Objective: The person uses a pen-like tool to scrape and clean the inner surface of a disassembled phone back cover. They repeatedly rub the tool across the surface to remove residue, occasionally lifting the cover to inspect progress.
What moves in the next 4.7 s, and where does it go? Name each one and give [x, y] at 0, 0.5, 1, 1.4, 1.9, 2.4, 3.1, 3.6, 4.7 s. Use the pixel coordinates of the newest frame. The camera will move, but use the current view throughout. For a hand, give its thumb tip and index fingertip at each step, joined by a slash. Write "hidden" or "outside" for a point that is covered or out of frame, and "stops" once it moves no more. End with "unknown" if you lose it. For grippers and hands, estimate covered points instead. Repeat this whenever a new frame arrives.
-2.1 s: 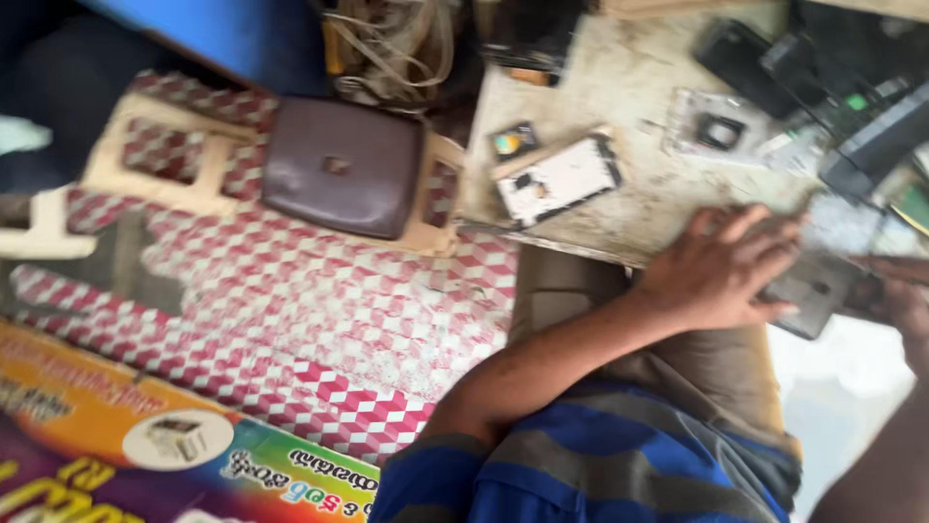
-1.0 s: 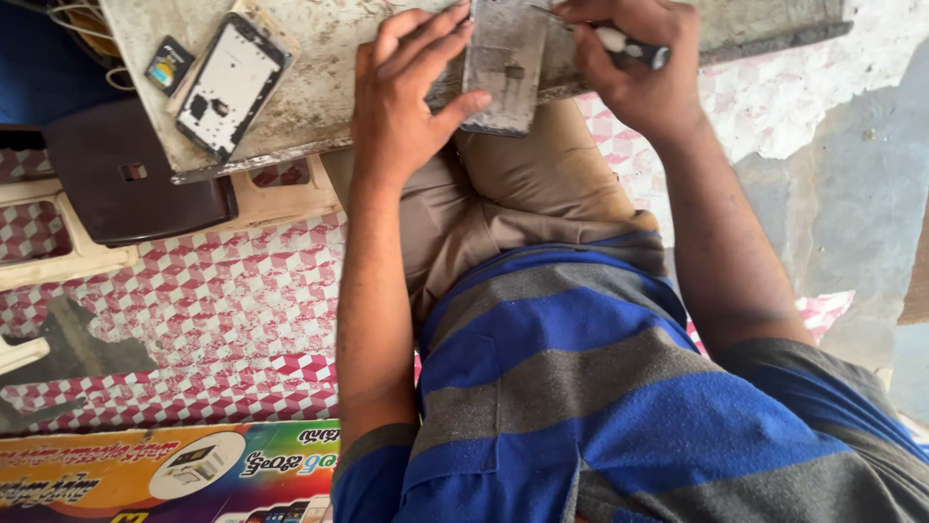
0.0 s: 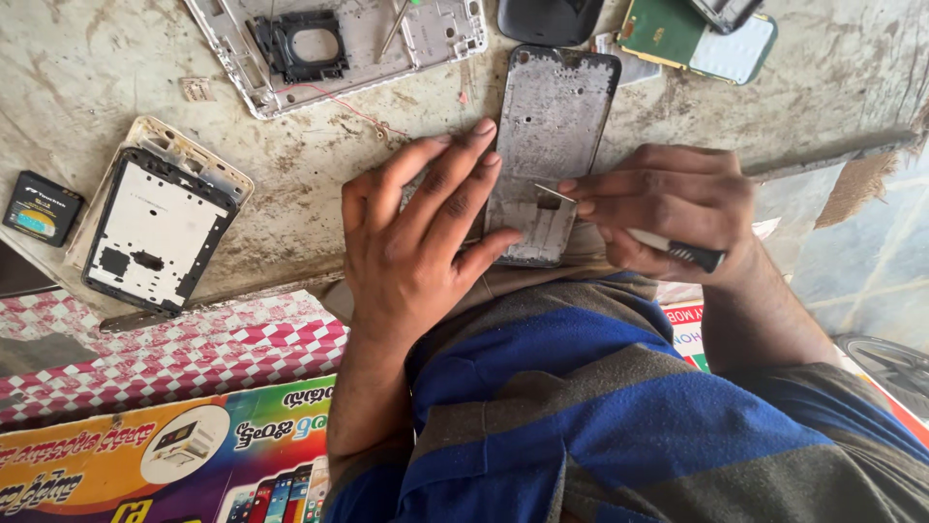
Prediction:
gray metal phone cover: [552, 155] [550, 154] [550, 160] [548, 159] [552, 160] [553, 155] [595, 104] [501, 193] [483, 172]
white and black pen-like scraper: [642, 234] [662, 215] [634, 227] [632, 220] [636, 229] [640, 220] hidden hidden [577, 274]
left hand: [522, 236]/[490, 153] [527, 234]/[491, 154] [523, 239]/[491, 158] [523, 239]/[490, 160] [525, 242]/[494, 162] [517, 252]/[492, 175] [592, 188]/[563, 118] [527, 194]/[367, 70] [395, 136]/[432, 5]
right hand: [611, 203]/[619, 211] [612, 190]/[614, 188] [577, 218]/[593, 216] [582, 208]/[594, 211] [584, 214]/[591, 212] [604, 209]/[594, 193] unknown

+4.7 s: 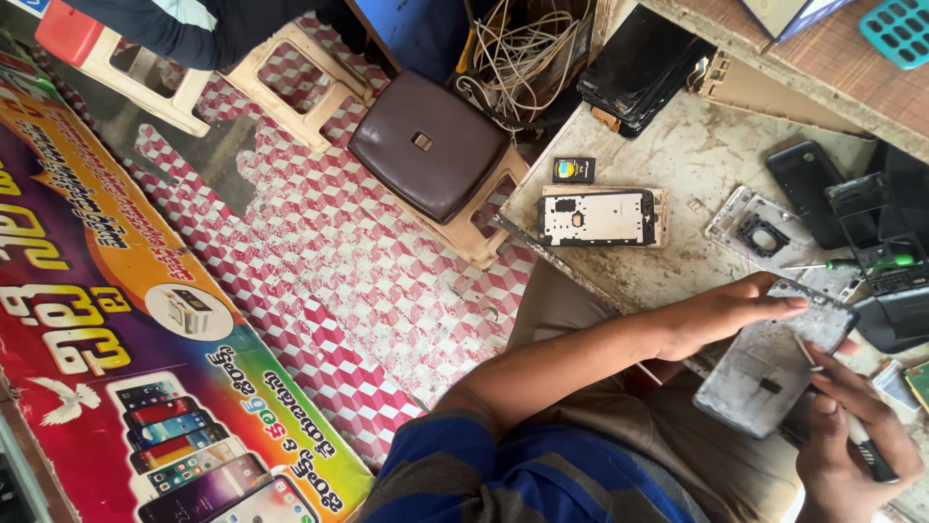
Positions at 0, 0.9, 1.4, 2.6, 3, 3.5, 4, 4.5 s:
gray metal phone cover: [775, 357] [765, 351] [759, 334] [769, 300] [768, 297] [764, 289] stops
white and black pen-like scraper: [848, 414] [841, 399] [830, 398] [804, 385] [781, 375] [767, 362] [768, 360] [752, 351]
left hand: [801, 307]/[806, 295] [763, 281]/[809, 284] [742, 274]/[787, 273] [722, 267]/[756, 254] [723, 258]/[755, 251] [709, 245]/[759, 248] [707, 244]/[759, 246] [707, 238]/[759, 246]
right hand: [823, 390]/[816, 387] [824, 378]/[835, 359] [795, 361]/[805, 353] [761, 346]/[768, 347] [755, 341]/[765, 337] [734, 331]/[744, 326] [733, 336]/[744, 330] [724, 331]/[742, 316]

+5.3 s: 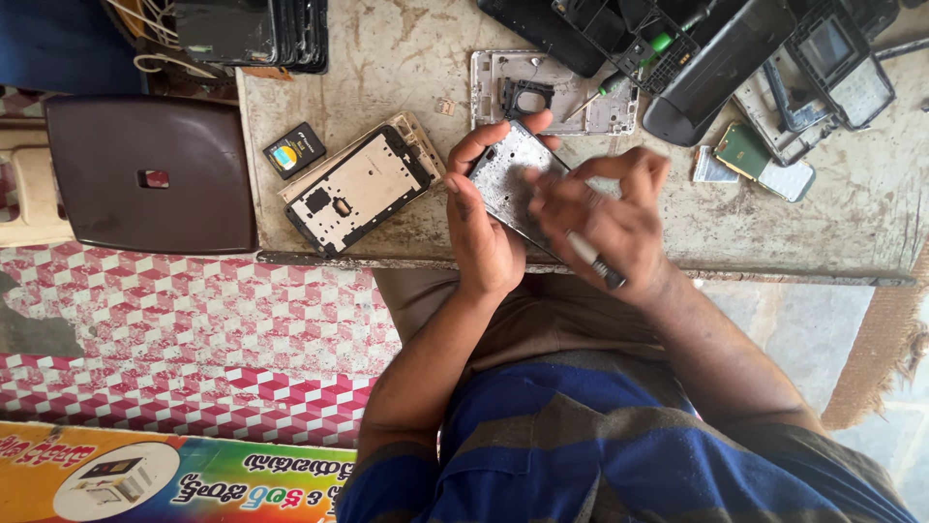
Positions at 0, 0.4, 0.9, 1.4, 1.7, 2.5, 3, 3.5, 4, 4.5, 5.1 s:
gray metal phone cover: [530, 192] [537, 189] [554, 188] [560, 197] [559, 200] [559, 202] [561, 199] [568, 200] [565, 199] [569, 199] [574, 202]
white and black pen-like scraper: [578, 241] [575, 261] [581, 256] [601, 232] [584, 258] [599, 237] [607, 229] [598, 247] [599, 249] [606, 248] [609, 246]
left hand: [445, 183]/[505, 137] [453, 187]/[516, 136] [469, 186]/[528, 118] [474, 192]/[535, 120] [474, 200]/[537, 127] [478, 192]/[532, 123] [486, 188]/[530, 127] [502, 183]/[534, 126] [496, 183]/[533, 125] [497, 186]/[536, 125] [504, 191]/[540, 125]
right hand: [534, 232]/[534, 220] [527, 241]/[529, 229] [533, 224]/[537, 217] [556, 215]/[557, 209] [557, 225]/[554, 218] [562, 215]/[562, 205] [569, 215]/[566, 202] [568, 226]/[564, 210] [572, 229]/[568, 208] [576, 219]/[572, 208] [576, 214]/[576, 217]

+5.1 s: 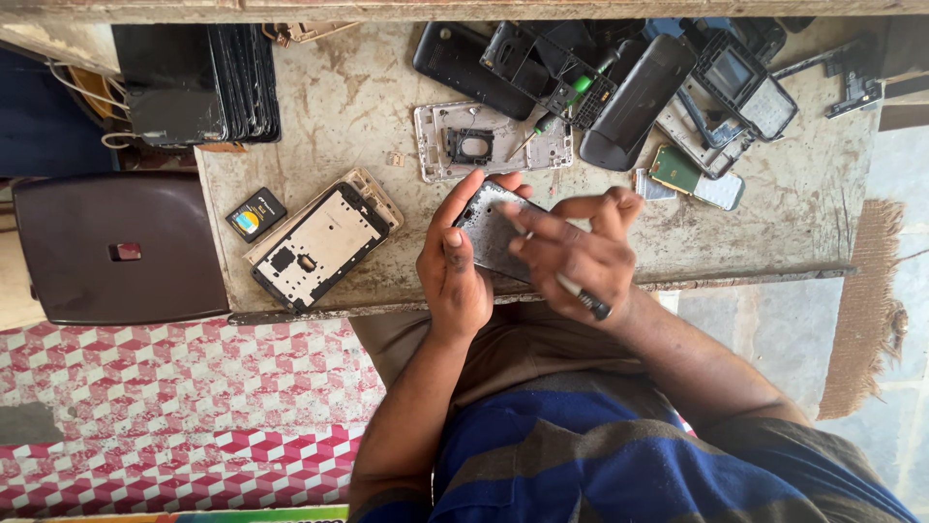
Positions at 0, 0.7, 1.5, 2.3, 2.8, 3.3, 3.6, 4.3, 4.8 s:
left hand: [450, 238]/[479, 173] [450, 235]/[479, 168] [450, 232]/[482, 168] [445, 227]/[477, 173] [429, 223]/[469, 169] [443, 231]/[469, 176] stops
right hand: [528, 247]/[526, 251] [515, 250]/[524, 259] [523, 248]/[514, 240] [512, 255]/[508, 251] [499, 258]/[507, 259] [505, 264]/[506, 262] [514, 262]/[510, 263] [511, 273]/[516, 268] [530, 262]/[524, 266]

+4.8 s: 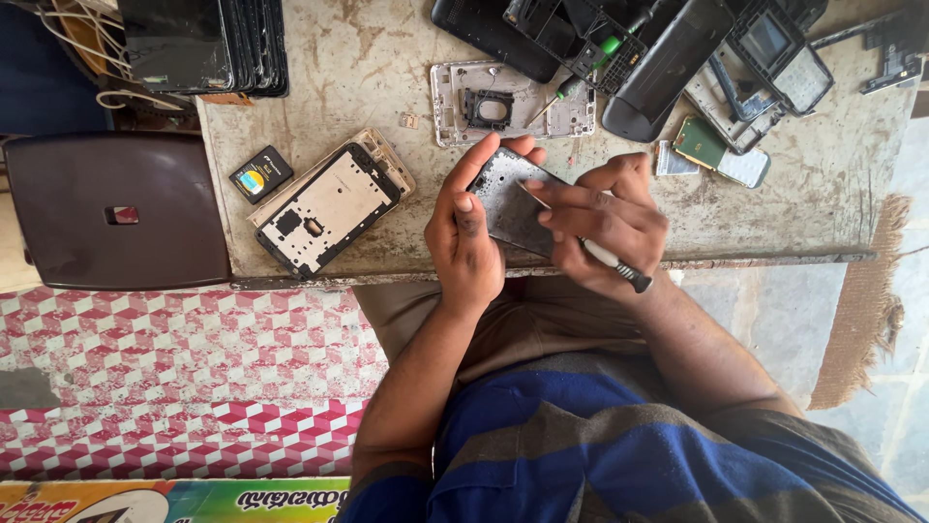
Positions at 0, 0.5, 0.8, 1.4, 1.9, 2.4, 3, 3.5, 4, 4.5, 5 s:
white and black pen-like scraper: [589, 244] [589, 241] [583, 248] [585, 241] [572, 255] [581, 242] [570, 251] [563, 266] [554, 273] [575, 258] [591, 255]
left hand: [462, 201]/[496, 140] [453, 202]/[489, 139] [445, 197]/[481, 138] [445, 194]/[477, 132] [447, 192]/[480, 132] [446, 196]/[479, 133] [447, 194]/[484, 135] [446, 191]/[481, 133] [442, 196]/[480, 134] [435, 193]/[467, 130] [431, 187]/[465, 130]
right hand: [547, 234]/[541, 238] [548, 227]/[546, 229] [549, 226]/[542, 224] [548, 230]/[542, 224] [546, 233]/[541, 227] [547, 233]/[540, 224] [529, 241]/[524, 235] [524, 247]/[523, 244] [518, 234]/[517, 235] [548, 241]/[541, 233] [549, 246]/[544, 241]

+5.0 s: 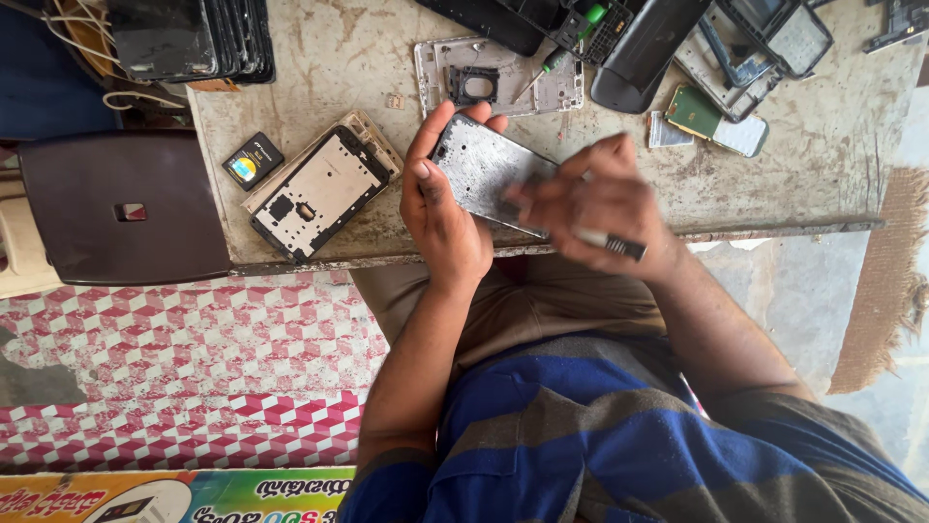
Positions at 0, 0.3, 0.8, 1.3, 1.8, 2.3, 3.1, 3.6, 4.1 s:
gray metal phone cover: [502, 177] [500, 176] [508, 167] [511, 171] [819, 160] [843, 199] [845, 200] [763, 232] [782, 246]
white and black pen-like scraper: [584, 232] [598, 209] [698, 147] [626, 139] [840, 225] [804, 244] [790, 256] [752, 273] [759, 287]
left hand: [416, 167]/[450, 109] [413, 165]/[448, 111] [431, 191]/[465, 115] [419, 217]/[463, 135] [490, 166]/[506, 124] [529, 165]/[535, 153] [552, 169]/[560, 160] [564, 169]/[571, 163] [607, 190]/[604, 178]
right hand: [542, 225]/[535, 220] [552, 217]/[545, 212] [695, 168]/[693, 115] [583, 151]/[594, 129] [796, 205]/[816, 206] [793, 242]/[844, 219] [795, 242]/[828, 232] [744, 251]/[766, 244] [746, 265]/[783, 256]

